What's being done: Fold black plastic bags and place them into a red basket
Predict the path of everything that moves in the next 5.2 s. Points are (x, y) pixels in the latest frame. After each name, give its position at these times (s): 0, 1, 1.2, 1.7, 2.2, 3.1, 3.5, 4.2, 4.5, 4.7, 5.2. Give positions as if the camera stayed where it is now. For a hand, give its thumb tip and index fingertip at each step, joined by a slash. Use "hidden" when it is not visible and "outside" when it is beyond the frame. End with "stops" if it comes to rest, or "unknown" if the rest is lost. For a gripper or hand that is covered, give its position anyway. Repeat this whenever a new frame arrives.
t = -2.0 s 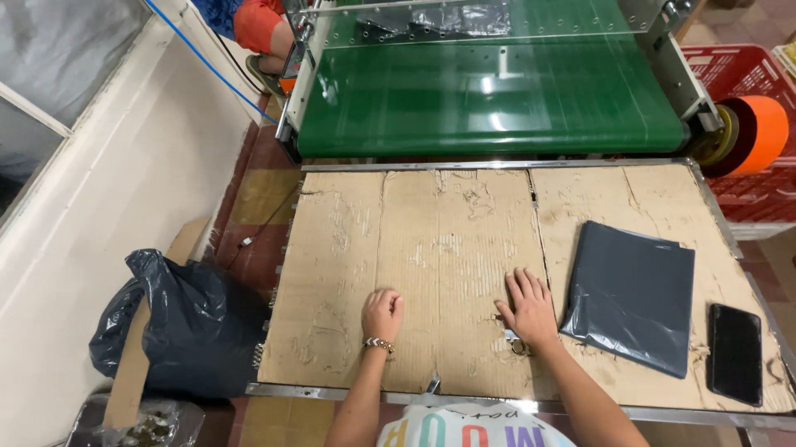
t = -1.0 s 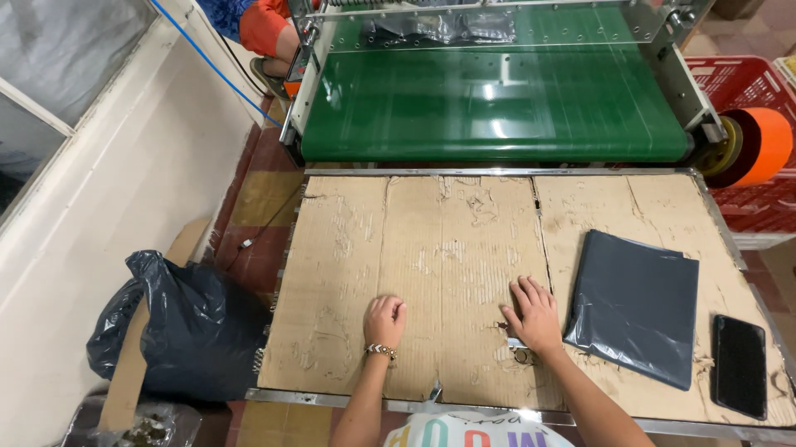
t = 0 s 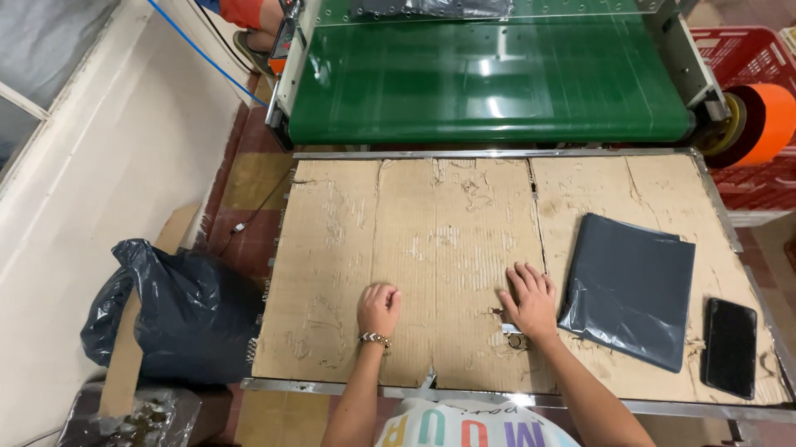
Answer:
black plastic bag: (430, 9) (430, 9) (430, 9) (430, 9) (430, 9) (430, 9) (430, 9) (415, 63) (409, 83) (392, 120) (409, 268)
left hand: (398, 293)/(395, 295) (399, 293)/(395, 295) (398, 293)/(394, 296) (397, 294)/(394, 296) (397, 294)/(393, 296) (417, 248)/(414, 247) (416, 182)/(418, 189) (395, 155)/(406, 157) (399, 187)/(398, 185) (403, 228)/(391, 224) (355, 185)/(354, 191)
right hand: (500, 292)/(507, 271) (499, 291)/(507, 271) (501, 290)/(509, 271) (511, 283)/(540, 265) (506, 286)/(527, 267) (506, 285)/(526, 267) (507, 284)/(526, 265) (510, 284)/(529, 265) (521, 285)/(530, 265) (526, 278)/(549, 252) (576, 360)/(576, 343)

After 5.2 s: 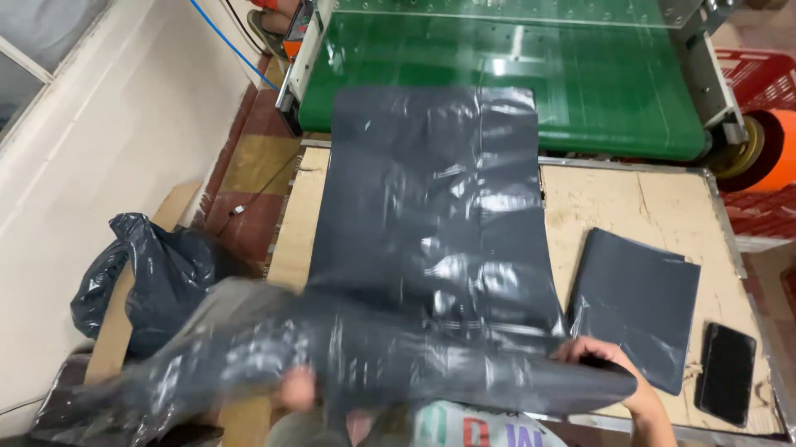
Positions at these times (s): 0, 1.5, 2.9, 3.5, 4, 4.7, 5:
black plastic bag: (429, 273) (417, 253) (437, 221) (444, 200) (441, 224) (441, 238) (442, 255)
left hand: (367, 178)/(365, 185) (376, 347)/(367, 331) (427, 209)/(417, 186) (376, 204)/(365, 185) (322, 227)/(323, 207) (385, 222)/(380, 197) (341, 210)/(337, 199)
right hand: (572, 373)/(573, 355) (499, 364)/(506, 332) (514, 164)/(536, 160) (537, 214)/(528, 202) (540, 230)/(529, 233) (487, 224)/(490, 203) (514, 217)/(514, 205)

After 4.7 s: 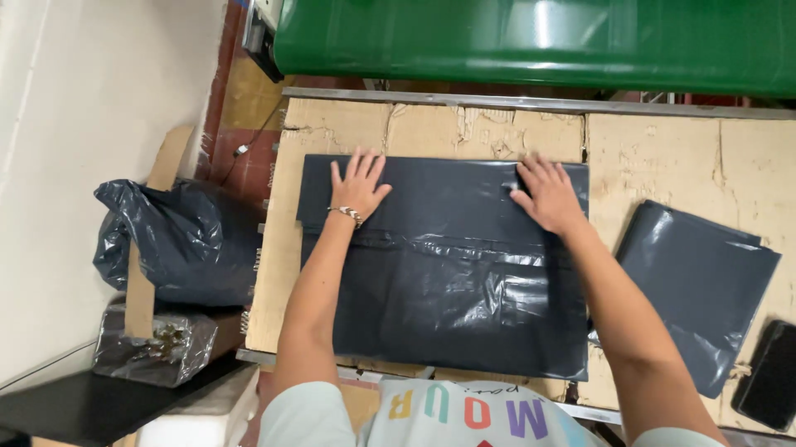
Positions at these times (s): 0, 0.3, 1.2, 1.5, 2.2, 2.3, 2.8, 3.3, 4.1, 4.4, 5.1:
black plastic bag: (445, 263) (450, 264) (445, 271) (442, 277) (447, 270) (447, 273) (449, 288) (485, 304) (499, 316) (512, 343) (670, 275)
left hand: (390, 188)/(383, 157) (340, 170)/(335, 158) (320, 307)/(325, 308) (418, 311)/(417, 281) (419, 257)/(403, 216) (385, 258)/(363, 220) (378, 341)/(371, 336) (419, 263)/(423, 282) (479, 276)/(462, 259) (499, 336)/(495, 322) (629, 241)/(612, 236)
right hand: (511, 194)/(517, 165) (545, 177)/(547, 162) (552, 331)/(556, 322) (447, 326)/(449, 290) (475, 256)/(499, 219) (497, 254)/(525, 218) (403, 354)/(399, 320) (478, 379)/(470, 391) (478, 369)/(472, 378) (501, 389)/(493, 386) (712, 317)/(719, 312)

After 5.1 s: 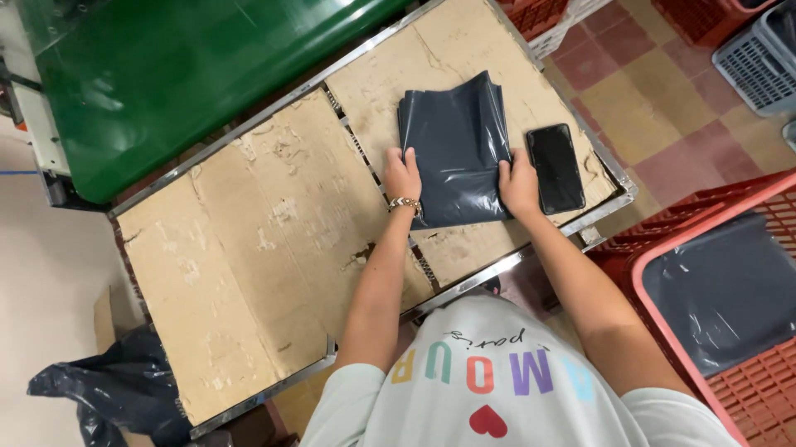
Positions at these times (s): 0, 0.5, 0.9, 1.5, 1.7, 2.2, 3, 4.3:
folded black plastic bag: (408, 130) (408, 130) (408, 130) (448, 136) (522, 162) outside (771, 228) hidden
black plastic bag: (456, 151) (462, 139) (461, 141) (468, 159) (549, 167) outside (727, 296) (731, 278)
left hand: (411, 148)/(402, 153) (461, 184)/(460, 158) (454, 177)/(448, 153) (453, 136)/(429, 122) (507, 181)/(497, 165) outside (741, 291)/(791, 261) (434, 272)/(425, 252)
right hand: (504, 160)/(508, 153) (463, 190)/(461, 163) (463, 194)/(460, 162) (478, 186)/(506, 148) (552, 182)/(597, 149) outside (758, 308)/(764, 318) (454, 232)/(463, 213)

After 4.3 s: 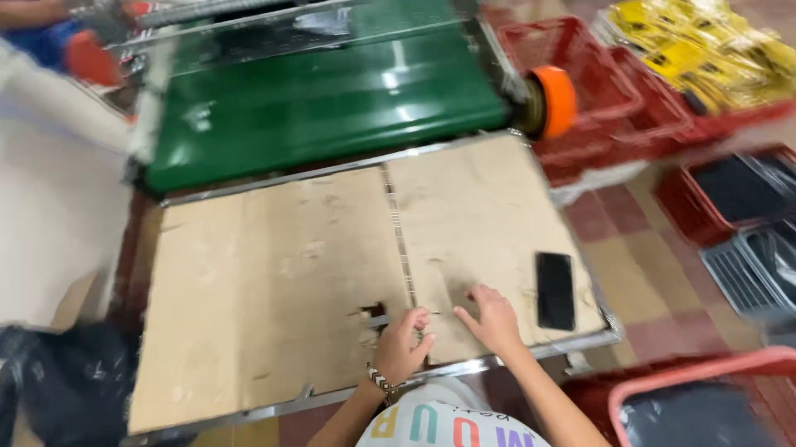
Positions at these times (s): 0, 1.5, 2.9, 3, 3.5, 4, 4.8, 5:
black plastic bag: (276, 35) (276, 35) (253, 139) (237, 149) (264, 297) (290, 209) (317, 258) (314, 258)
left hand: (430, 337)/(428, 316) (262, 295)/(261, 293) (230, 212)/(241, 209) (219, 224)/(234, 222) (179, 406)/(154, 401) (183, 257)/(159, 253) (199, 378)/(201, 378) (223, 373)/(212, 366)
right hand: (455, 309)/(468, 297) (399, 280)/(415, 258) (400, 272)/(413, 254) (399, 262)/(412, 234) (397, 336)/(397, 339) (403, 236)/(406, 244) (443, 311)/(450, 291) (432, 330)/(436, 308)

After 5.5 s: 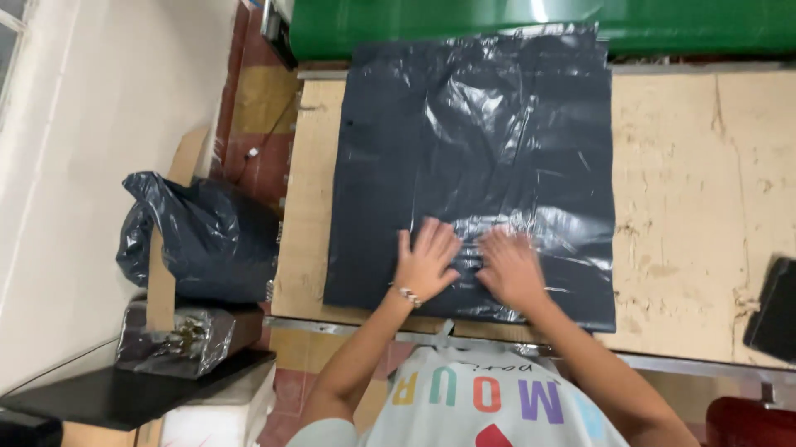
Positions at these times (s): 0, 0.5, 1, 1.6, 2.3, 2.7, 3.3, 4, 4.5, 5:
black plastic bag: (473, 180) (468, 182) (468, 176) (497, 149) (503, 97) (483, 142) (479, 165) (469, 204) (474, 208) (478, 170)
left hand: (447, 259)/(434, 220) (442, 168)/(424, 139) (444, 74)/(447, 60) (417, 37)/(419, 33) (476, 89)/(474, 76) (457, 160)/(460, 129) (437, 148)/(436, 117) (330, 145)/(325, 127) (374, 140)/(371, 114) (332, 120)/(335, 119)
right hand: (489, 264)/(494, 233) (508, 176)/(520, 144) (521, 53)/(530, 12) outside/(557, 3) (473, 197)/(460, 165) (566, 80)/(611, 58) (585, 81)/(593, 78) (609, 166)/(585, 155) (550, 144)/(555, 117) (619, 112)/(620, 111)

